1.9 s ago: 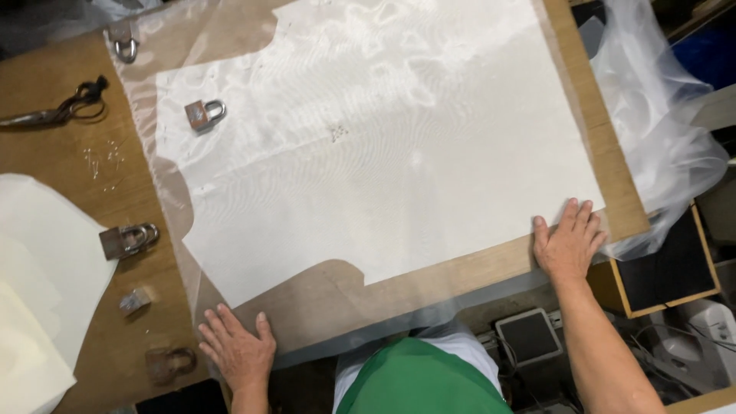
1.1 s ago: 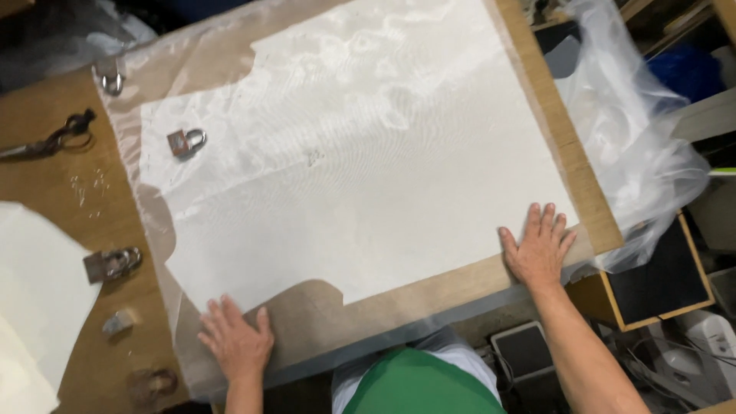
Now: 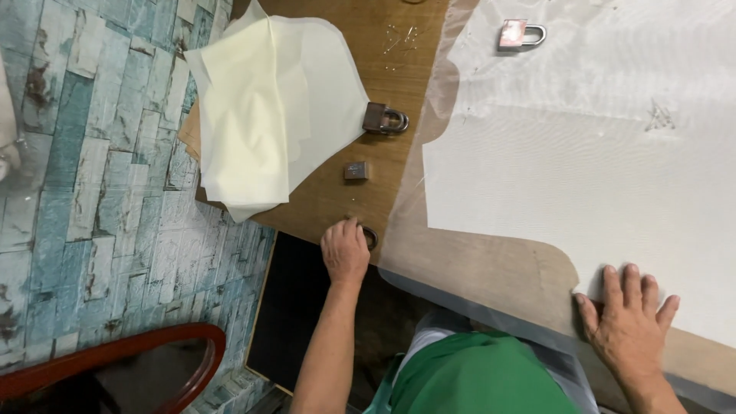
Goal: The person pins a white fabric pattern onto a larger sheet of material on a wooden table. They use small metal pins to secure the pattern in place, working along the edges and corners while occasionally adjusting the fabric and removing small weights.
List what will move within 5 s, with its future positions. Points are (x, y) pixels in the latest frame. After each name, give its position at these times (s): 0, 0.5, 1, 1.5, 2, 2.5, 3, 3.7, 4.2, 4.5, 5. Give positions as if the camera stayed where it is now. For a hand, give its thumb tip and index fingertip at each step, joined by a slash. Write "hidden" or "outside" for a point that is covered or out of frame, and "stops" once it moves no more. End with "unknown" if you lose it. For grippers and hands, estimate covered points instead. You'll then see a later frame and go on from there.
small metal pin: hidden (340, 207) (424, 222) outside outside outside (647, 311) (645, 309) (650, 316) outside outside
left hand: (366, 231)/(363, 221) (338, 205)/(336, 214) (424, 226)/(423, 218) outside outside outside (661, 344)/(657, 341) (657, 344)/(650, 341) (660, 343)/(655, 335) outside outside
right hand: (584, 307)/(617, 276) (566, 285)/(596, 253) (614, 292)/(642, 264) outside outside outside unknown

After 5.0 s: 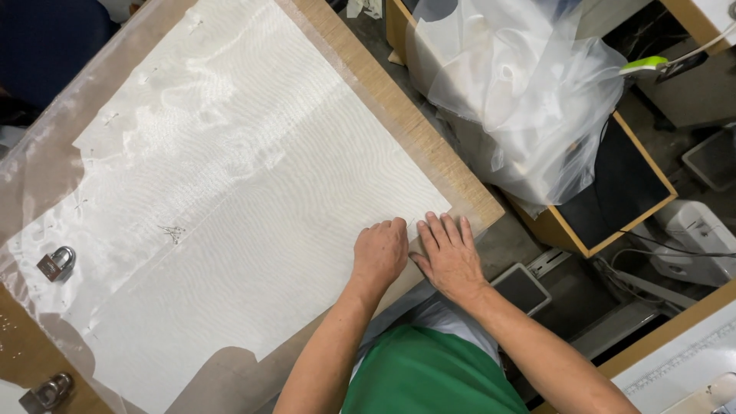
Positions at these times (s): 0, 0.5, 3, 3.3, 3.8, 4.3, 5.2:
small metal pin: hidden hidden hidden hidden hidden (178, 217) (324, 280)
left hand: (400, 237)/(397, 240) (400, 237)/(394, 238) outside (23, 382)/(30, 376) (100, 300)/(100, 292) (190, 230)/(187, 230) (317, 278)/(324, 274)
right hand: (412, 257)/(420, 225) (409, 250)/(418, 219) (345, 297)/(337, 271) (274, 373)/(275, 340) (256, 387)/(253, 357) (263, 391)/(263, 367) (353, 296)/(358, 272)

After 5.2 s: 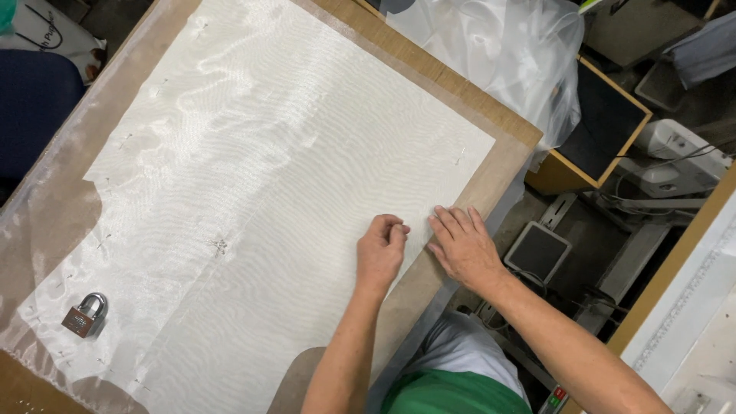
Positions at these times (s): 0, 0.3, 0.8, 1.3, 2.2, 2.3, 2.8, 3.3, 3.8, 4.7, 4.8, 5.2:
small metal pin: (405, 229) (424, 215) (414, 220) (413, 219) (417, 214) (420, 213) hidden hidden hidden hidden hidden hidden
small metal pin: hidden hidden hidden hidden hidden hidden hidden hidden hidden (219, 250) (221, 252) (214, 279)
left hand: (399, 227)/(403, 224) (420, 212)/(423, 210) (415, 228)/(414, 227) (412, 230)/(412, 233) (414, 225)/(414, 223) (417, 223)/(418, 221) (351, 255)/(349, 247) (222, 257)/(221, 259) (224, 256)/(220, 263) (219, 267)/(224, 268) (222, 266)/(225, 269) (222, 287)/(225, 293)
right hand: (431, 245)/(430, 218) (433, 243)/(430, 216) (431, 240)/(429, 213) (431, 239)/(428, 213) (434, 231)/(430, 206) (434, 230)/(430, 206) (426, 242)/(421, 209) (423, 246)/(417, 214) (420, 245)/(412, 214) (426, 238)/(416, 212) (426, 241)/(417, 213) (425, 246)/(416, 216)

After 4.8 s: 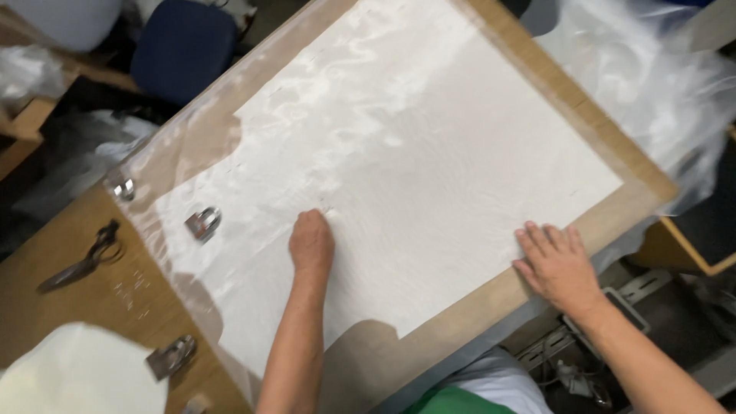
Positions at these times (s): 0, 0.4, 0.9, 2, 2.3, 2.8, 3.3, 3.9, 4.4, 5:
small metal pin: (319, 210) (312, 230) (437, 267) (447, 267) (453, 267) (456, 269) hidden hidden hidden (458, 273)
small metal pin: hidden hidden hidden hidden hidden hidden hidden (306, 227) (344, 276) (390, 314)
left hand: (315, 223)/(317, 226) (316, 239)/(316, 246) (439, 275)/(438, 275) (447, 278)/(444, 283) (451, 278)/(447, 282) (453, 282)/(450, 284) (442, 279)/(440, 281) (302, 236)/(307, 243) (346, 287)/(347, 284) (386, 327)/(385, 331)
right hand: (516, 262)/(516, 232) (515, 266)/(516, 234) (471, 305)/(472, 275) (466, 299)/(466, 271) (467, 298)/(467, 271) (469, 294)/(472, 267) (468, 296)/(469, 267) (453, 299)/(455, 272) (442, 324)/(439, 294) (412, 347)/(406, 319)

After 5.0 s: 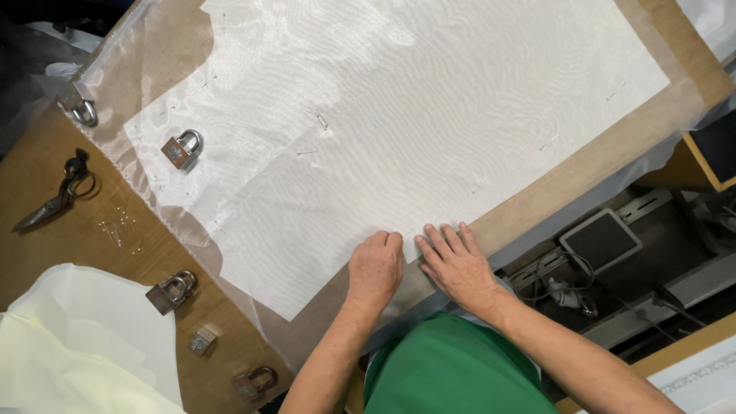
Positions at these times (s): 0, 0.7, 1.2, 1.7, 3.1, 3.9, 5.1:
small metal pin: hidden hidden hidden hidden (301, 200) (339, 237) (344, 240)
left hand: (395, 248)/(395, 252) (396, 244)/(396, 248) (404, 238)/(403, 239) (337, 288)/(312, 266) (302, 211)/(302, 214) (334, 254)/(332, 254) (316, 224)/(316, 227)
right hand: (422, 266)/(416, 239) (421, 262)/(420, 234) (422, 256)/(420, 229) (407, 270)/(403, 232) (403, 268)/(395, 232) (351, 275)/(346, 247) (349, 265)/(344, 238)

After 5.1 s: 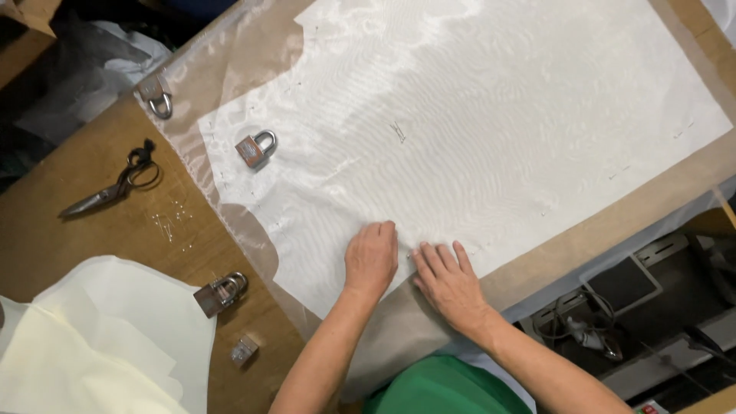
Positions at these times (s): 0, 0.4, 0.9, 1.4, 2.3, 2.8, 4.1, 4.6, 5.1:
sheer white fabric sheet: (449, 124) (449, 124) (449, 124) (449, 124) (431, 157) stops
small metal pin: hidden hidden (391, 137) (371, 160) (374, 328) (338, 315) (351, 289) stops
left hand: (390, 234)/(390, 237) (404, 145)/(397, 148) (394, 146)/(390, 151) (380, 172)/(377, 178) (374, 343)/(373, 338) (344, 336)/(346, 335) (355, 298)/(355, 300) (354, 304)/(352, 311) (354, 302)/(354, 308)
right hand: (415, 279)/(414, 251) (414, 276)/(412, 250) (416, 277)/(413, 252) (417, 276)/(413, 253) (384, 338)/(386, 332) (410, 275)/(408, 252) (378, 316)/(372, 294) (376, 317)/(371, 294) (377, 311)/(374, 289)

